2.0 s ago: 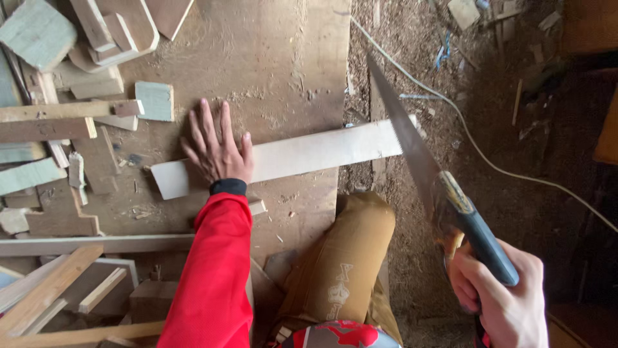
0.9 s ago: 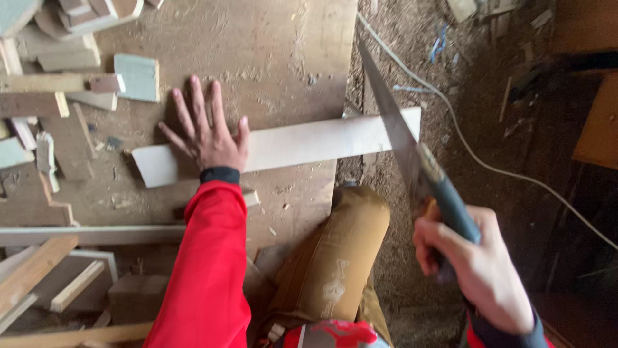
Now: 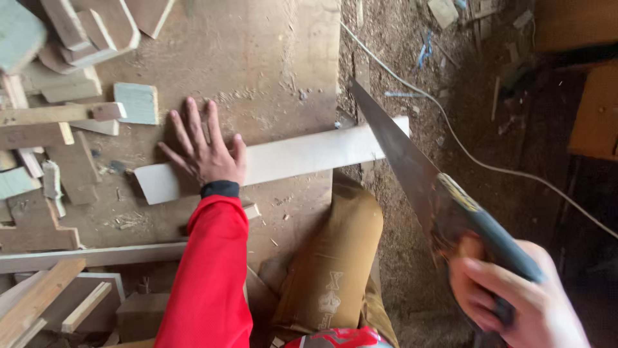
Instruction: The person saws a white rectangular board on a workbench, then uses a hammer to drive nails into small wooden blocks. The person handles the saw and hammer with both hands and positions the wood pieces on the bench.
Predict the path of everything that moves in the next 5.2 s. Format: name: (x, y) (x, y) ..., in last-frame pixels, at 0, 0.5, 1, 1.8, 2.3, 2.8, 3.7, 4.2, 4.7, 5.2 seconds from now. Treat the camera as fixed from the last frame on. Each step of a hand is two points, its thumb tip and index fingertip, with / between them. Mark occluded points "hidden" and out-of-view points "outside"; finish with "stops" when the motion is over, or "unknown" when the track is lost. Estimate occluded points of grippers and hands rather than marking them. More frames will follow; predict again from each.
hand saw with dark handle: (436, 191) (412, 168) (413, 183) (413, 180) (411, 163) (415, 165) (413, 161) (419, 181) (426, 187) (421, 193)
left hand: (239, 138)/(212, 100) (236, 138)/(210, 100) (238, 138)/(216, 99) (233, 140)/(213, 102) (227, 137)/(219, 105) (316, 133)/(301, 95) (297, 125)/(289, 94) (295, 130)/(281, 90) (289, 128)/(277, 91) (289, 127)/(278, 90)
right hand: (462, 255)/(469, 263) (434, 244)/(437, 248) (430, 267)/(436, 264) (418, 255)/(426, 264) (442, 226)/(440, 231) (441, 239)/(440, 252) (445, 212)/(449, 234) (445, 247)/(457, 261) (457, 258)/(459, 270) (430, 260)/(436, 267)

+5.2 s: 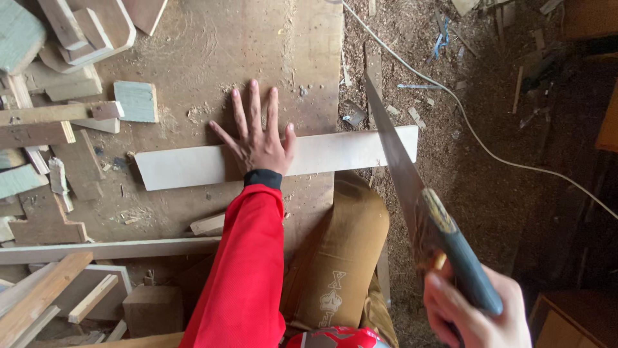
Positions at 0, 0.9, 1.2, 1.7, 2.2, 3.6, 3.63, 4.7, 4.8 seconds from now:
hand saw with dark handle: (419, 198) (404, 159) (412, 189) (403, 168) (412, 180) (420, 187) (420, 188) (428, 178) (428, 179)
left hand: (287, 125)/(274, 88) (283, 121)/(277, 82) (280, 121)/(273, 81) (269, 132)/(270, 89) (269, 129)/(267, 83) (321, 180)/(307, 137) (321, 178)/(306, 135) (324, 174)/(310, 118) (322, 176)/(309, 118)
right hand: (426, 270)/(432, 277) (406, 235)/(419, 249) (424, 262)/(426, 272) (408, 241)/(417, 261) (417, 251)/(424, 254) (428, 257)/(434, 271) (430, 259)/(434, 270) (470, 258)/(502, 228) (472, 257)/(517, 222)

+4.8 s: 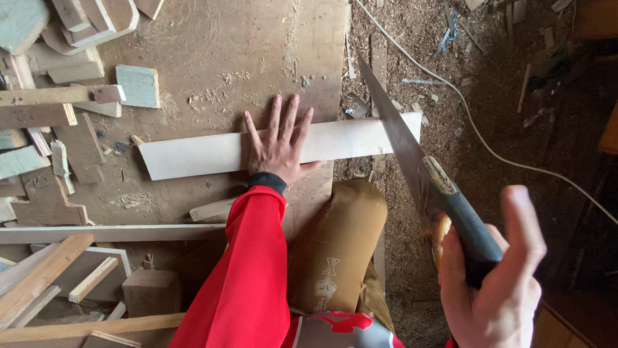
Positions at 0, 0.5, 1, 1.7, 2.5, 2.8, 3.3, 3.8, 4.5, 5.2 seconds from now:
hand saw with dark handle: (423, 174) (417, 175) (407, 153) (413, 170) (434, 195) (425, 191) (426, 192) (421, 193) (403, 156) (393, 162)
right hand: (463, 252)/(509, 219) (434, 228)/(439, 212) (424, 194)/(449, 177) (420, 254)/(431, 227) (421, 254)/(423, 237) (426, 254)/(432, 246) (424, 262)/(428, 249) (429, 272)/(434, 258) (397, 217)/(409, 201) (378, 224)/(380, 235)

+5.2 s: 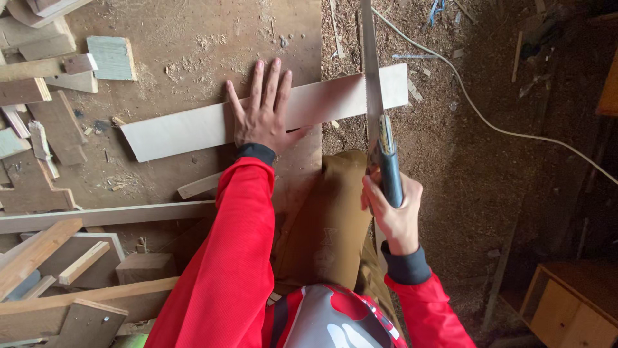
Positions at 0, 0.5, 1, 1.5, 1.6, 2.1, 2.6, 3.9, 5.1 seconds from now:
hand saw with dark handle: (377, 111) (377, 108) (380, 129) (381, 132) (381, 138) (380, 139) (378, 130) (382, 124) (377, 121)
white rectangular board: (268, 113) (269, 112) (274, 109) stops
left hand: (314, 125)/(285, 68) (301, 87)/(264, 42) (284, 79)/(269, 34) (285, 78)/(270, 34) (285, 79)/(270, 34) (285, 78)/(268, 33) (284, 79)/(267, 35) (288, 77)/(272, 33) (284, 77)/(275, 34)
right hand: (366, 178)/(370, 190) (372, 181)/(379, 190) (384, 200)/(386, 198) (386, 199)/(387, 200) (388, 205)/(387, 201) (382, 199)/(382, 193) stops

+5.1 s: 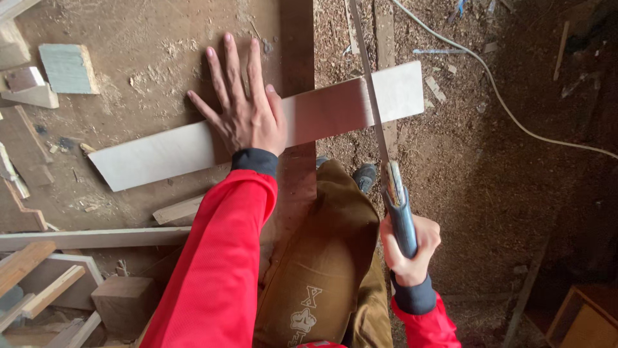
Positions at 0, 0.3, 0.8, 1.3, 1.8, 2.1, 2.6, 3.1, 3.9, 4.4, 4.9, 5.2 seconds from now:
hand saw with dark handle: (382, 145) (390, 167) (385, 150) (389, 158) (391, 172) (390, 170) (391, 168) (393, 168) (392, 170) (385, 143) (414, 174) (398, 163)
white rectangular board: (259, 127) (261, 129) (257, 129) (260, 130) (261, 128) (261, 130) (262, 131) (256, 132) (261, 131) (267, 123) (242, 131) (229, 128)
left hand: (268, 92)/(253, 41) (268, 92)/(251, 43) (267, 93)/(250, 44) (269, 94)/(249, 43) (268, 96)/(251, 43) (267, 94)/(253, 42) (269, 97)/(254, 44) (270, 97)/(254, 42) (265, 97)/(253, 47) (257, 91)/(249, 48) (287, 92)/(279, 89) (283, 89)/(272, 52)
right hand: (388, 238)/(390, 235) (395, 239)/(396, 238) (391, 238)/(391, 235) (393, 237)/(393, 235) (399, 248)/(399, 240) (395, 246)/(395, 240) (395, 240)/(393, 232) (393, 250)/(391, 246) (392, 251)/(389, 248) (395, 240)/(397, 243) (457, 252)/(437, 250) (438, 200)/(420, 231)

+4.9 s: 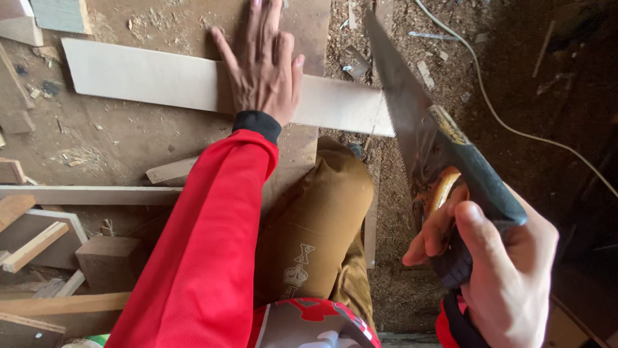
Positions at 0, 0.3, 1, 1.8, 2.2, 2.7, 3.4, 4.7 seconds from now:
hand saw with dark handle: (430, 135) (423, 121) (383, 73) (409, 55) (447, 64) (438, 123) (433, 156) (399, 114)
white rectangular board: (246, 89) (234, 84) (240, 90) (264, 92) (261, 95) (257, 93) (255, 93) (245, 94)
left hand: (296, 52)/(288, 47) (293, 47)/(287, 5) (287, 55)/(289, 10) (293, 56)/(291, 13) (299, 51)/(293, 12) (294, 50)/(290, 9) (292, 52)/(289, 15) (283, 50)/(284, 12)
right hand: (464, 205)/(442, 206) (458, 156)/(436, 184) (399, 109)/(397, 123) (421, 119)/(417, 135) (486, 115)/(462, 147) (467, 207)/(453, 226) (449, 270)/(449, 278) (402, 206)/(404, 218)

